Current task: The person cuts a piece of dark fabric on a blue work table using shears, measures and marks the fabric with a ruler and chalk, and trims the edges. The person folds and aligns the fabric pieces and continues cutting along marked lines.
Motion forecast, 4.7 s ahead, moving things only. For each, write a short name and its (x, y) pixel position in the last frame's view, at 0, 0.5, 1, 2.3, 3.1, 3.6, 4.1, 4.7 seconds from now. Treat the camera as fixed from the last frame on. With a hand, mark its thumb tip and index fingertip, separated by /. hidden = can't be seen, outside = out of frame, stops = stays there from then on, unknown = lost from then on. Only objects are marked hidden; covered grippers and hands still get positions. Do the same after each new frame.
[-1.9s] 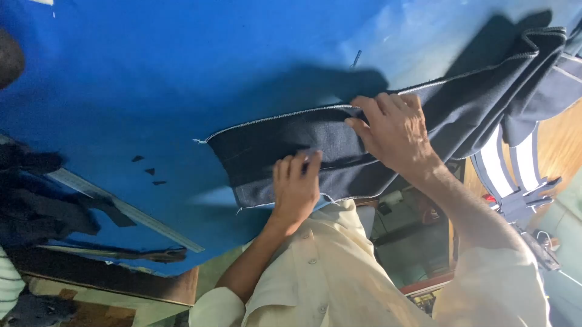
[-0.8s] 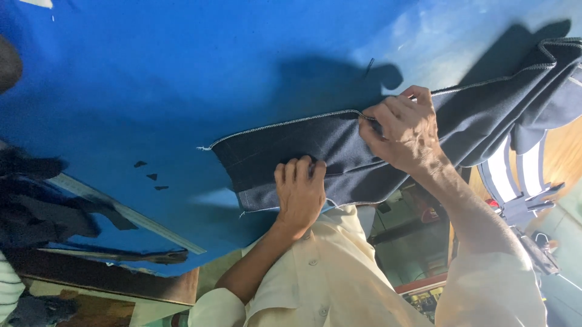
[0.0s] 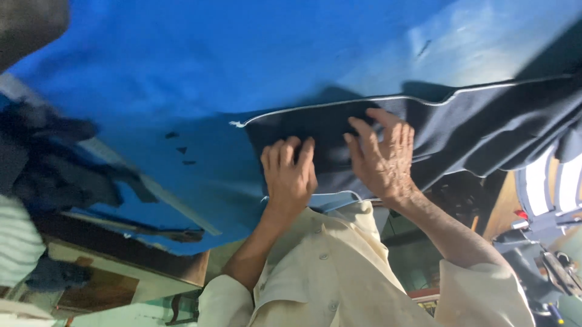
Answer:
dark navy trouser fabric panel: (418, 136) (381, 144) (382, 157) (382, 157) (382, 157) (382, 157) (382, 157) (354, 158)
large tailor's shears: (155, 231) (155, 231) (155, 231) (145, 228) (148, 222) (137, 226) (127, 237) (160, 182)
left hand: (307, 154)/(315, 137) (198, 157)/(213, 143) (194, 194)/(210, 184) (174, 238)/(164, 231) (180, 244)/(158, 245) (176, 253)/(169, 251) (147, 263)/(131, 280) (149, 217)/(141, 218)
right hand: (349, 134)/(350, 117) (290, 160)/(286, 150) (282, 166)/(267, 165) (275, 154)/(254, 146) (282, 182)/(279, 175) (290, 175)/(289, 168) (289, 173)/(287, 167) (287, 168)/(285, 165)

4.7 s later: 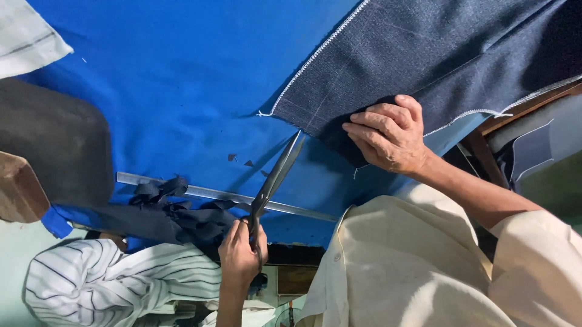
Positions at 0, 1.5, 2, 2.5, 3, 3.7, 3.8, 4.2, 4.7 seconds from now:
dark navy trouser fabric panel: (436, 59) (426, 52) (436, 47) (440, 40) (449, 35) (461, 31) (462, 31) (470, 26) (476, 16)
large tailor's shears: (266, 193) (273, 186) (279, 177) (281, 173) (288, 167) (293, 162) (293, 162) (297, 157) (302, 152)
left hand: (258, 229)/(255, 231) (265, 217)/(263, 220) (273, 207)/(271, 208) (277, 199)/(275, 199) (284, 195)/(282, 197) (293, 188)/(290, 197) (292, 188)/(289, 197) (298, 183)/(295, 194) (304, 177)/(300, 189)

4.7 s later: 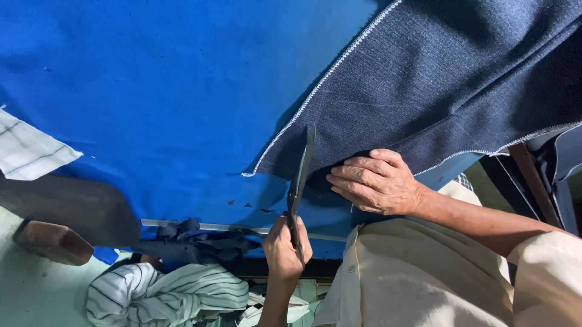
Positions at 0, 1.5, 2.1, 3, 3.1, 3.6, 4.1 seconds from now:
dark navy trouser fabric panel: (432, 91) (439, 89) (441, 86) (455, 78) (461, 77) (407, 149) (468, 120)
large tailor's shears: (295, 195) (302, 185) (306, 183) (305, 183) (294, 200) (257, 208) (241, 191)
triangular dark fabric offcut: hidden (282, 149) (282, 149) (282, 149) (268, 157) hidden hidden
left hand: (298, 220)/(296, 229) (309, 212)/(309, 224) (315, 208)/(315, 218) (317, 212)/(317, 229) (313, 227)/(314, 243) (279, 240)/(286, 255) (279, 251)/(260, 251)
right hand: (334, 187)/(329, 176) (342, 189)/(331, 178) (342, 189)/(331, 178) (341, 189)/(331, 177) (337, 191)/(331, 180) (246, 207)/(242, 168) unknown

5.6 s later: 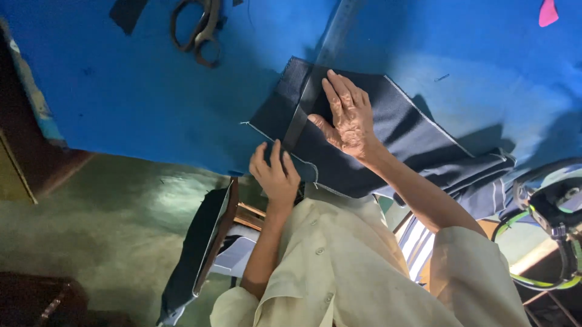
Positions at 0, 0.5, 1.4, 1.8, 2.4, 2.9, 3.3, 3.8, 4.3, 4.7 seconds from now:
dark navy trouser fabric panel: (396, 136) (396, 136) (398, 117) (400, 109) (392, 87) stops
pink tailor's chalk: (548, 14) (548, 14) (548, 14) (548, 14) (548, 14) (532, 15) (525, 10) (296, 56) (304, 65) (271, 32)
left hand: (285, 154)/(278, 140) (275, 106)/(268, 88) (294, 89)/(293, 86) (316, 96)/(314, 92) (520, 19)/outside (510, 36)/(533, 28) (495, 20)/(527, 9) (291, 67)/(288, 51) (299, 80)/(301, 65) (272, 51)/(270, 34)
right hand: (310, 113)/(321, 81) (301, 112)/(310, 78) (300, 107)/(310, 72) (312, 97)/(311, 68) (321, 124)/(311, 81) (320, 112)/(313, 81) (321, 116)/(309, 82) (317, 109)/(307, 76) (318, 93)/(312, 68) (315, 109)/(307, 77)

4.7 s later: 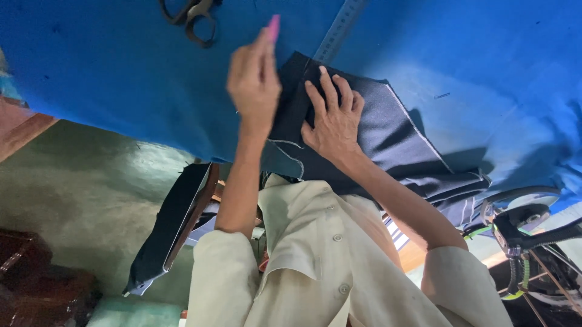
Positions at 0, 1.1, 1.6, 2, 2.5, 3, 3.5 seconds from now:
dark navy trouser fabric panel: (387, 136) (335, 171) (329, 145) (329, 141) (316, 142) (334, 165) (342, 189)
long steel ruler: (324, 55) (212, 94) (114, 53) (108, 52) (108, 49) (295, 120) (326, 139)
pink tailor's chalk: (274, 27) (229, 64) (229, 64) (229, 64) (229, 64) (229, 64) hidden
left hand: (272, 52)/(273, 34) (194, 169)/(182, 157) (125, 125)/(105, 115) (122, 118)/(103, 107) (124, 117)/(106, 111) (243, 186)/(239, 177) (272, 194)/(269, 181)
right hand: (308, 114)/(306, 83) (311, 181)/(305, 178) (308, 173)/(313, 169) (316, 177)/(319, 172) (293, 164)/(294, 160) (304, 171)/(310, 169) (283, 179)/(304, 162)

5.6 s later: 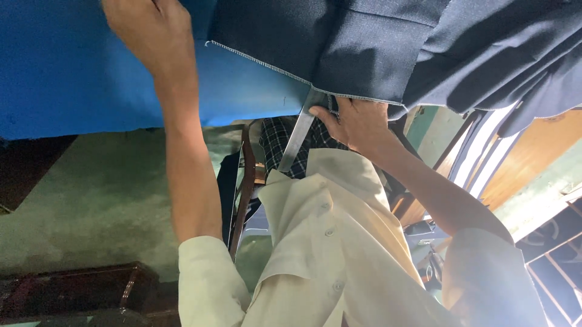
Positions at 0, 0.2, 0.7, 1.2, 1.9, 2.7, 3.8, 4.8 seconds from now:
dark navy trouser fabric panel: (400, 50) (400, 50) (400, 50) (400, 50) (405, 55) (492, 104) (558, 138) outside
long steel ruler: (305, 123) (305, 122) (305, 138) (305, 138) (309, 122) (128, 162) outside outside
pink tailor's chalk: hidden (287, 36) (319, 60) (316, 67) (192, 68) stops
left hand: outside/(163, 9) (271, 53)/(279, 31) (309, 82)/(318, 65) (307, 91)/(319, 76) (302, 147)/(277, 136) (182, 239)/(178, 240) (62, 114)/(20, 114) (459, 103)/(420, 45)
right hand: (313, 111)/(340, 88) (314, 112)/(339, 86) (312, 111)/(335, 87) (321, 111)/(333, 79) (378, 83)/(378, 80) (423, 97)/(418, 101) (520, 100)/(540, 83) (440, 116)/(433, 92)

